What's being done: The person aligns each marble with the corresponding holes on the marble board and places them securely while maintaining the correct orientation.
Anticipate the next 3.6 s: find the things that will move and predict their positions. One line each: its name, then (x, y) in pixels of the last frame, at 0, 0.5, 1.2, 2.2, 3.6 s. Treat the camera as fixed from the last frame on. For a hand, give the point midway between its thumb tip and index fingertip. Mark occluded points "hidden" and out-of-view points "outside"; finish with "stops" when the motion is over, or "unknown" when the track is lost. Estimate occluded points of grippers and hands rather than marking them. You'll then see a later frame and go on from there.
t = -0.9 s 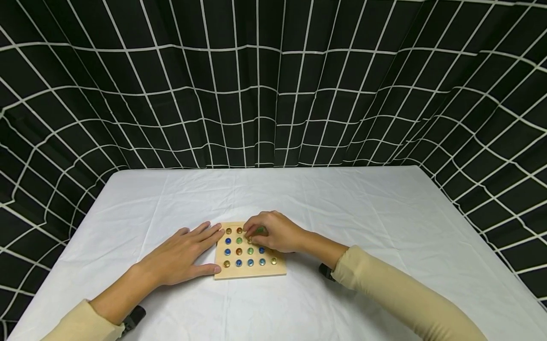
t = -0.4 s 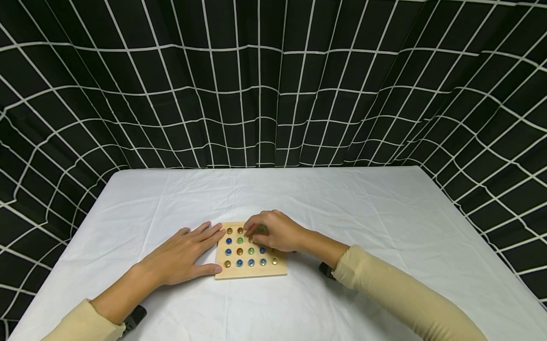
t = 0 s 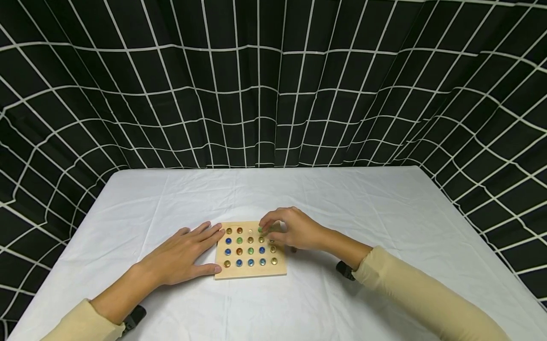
amber glass marble: (293, 249) (293, 249) (292, 251) (283, 238) (251, 228)
right hand: (269, 234) (293, 243) (295, 250) (287, 237) (254, 228)

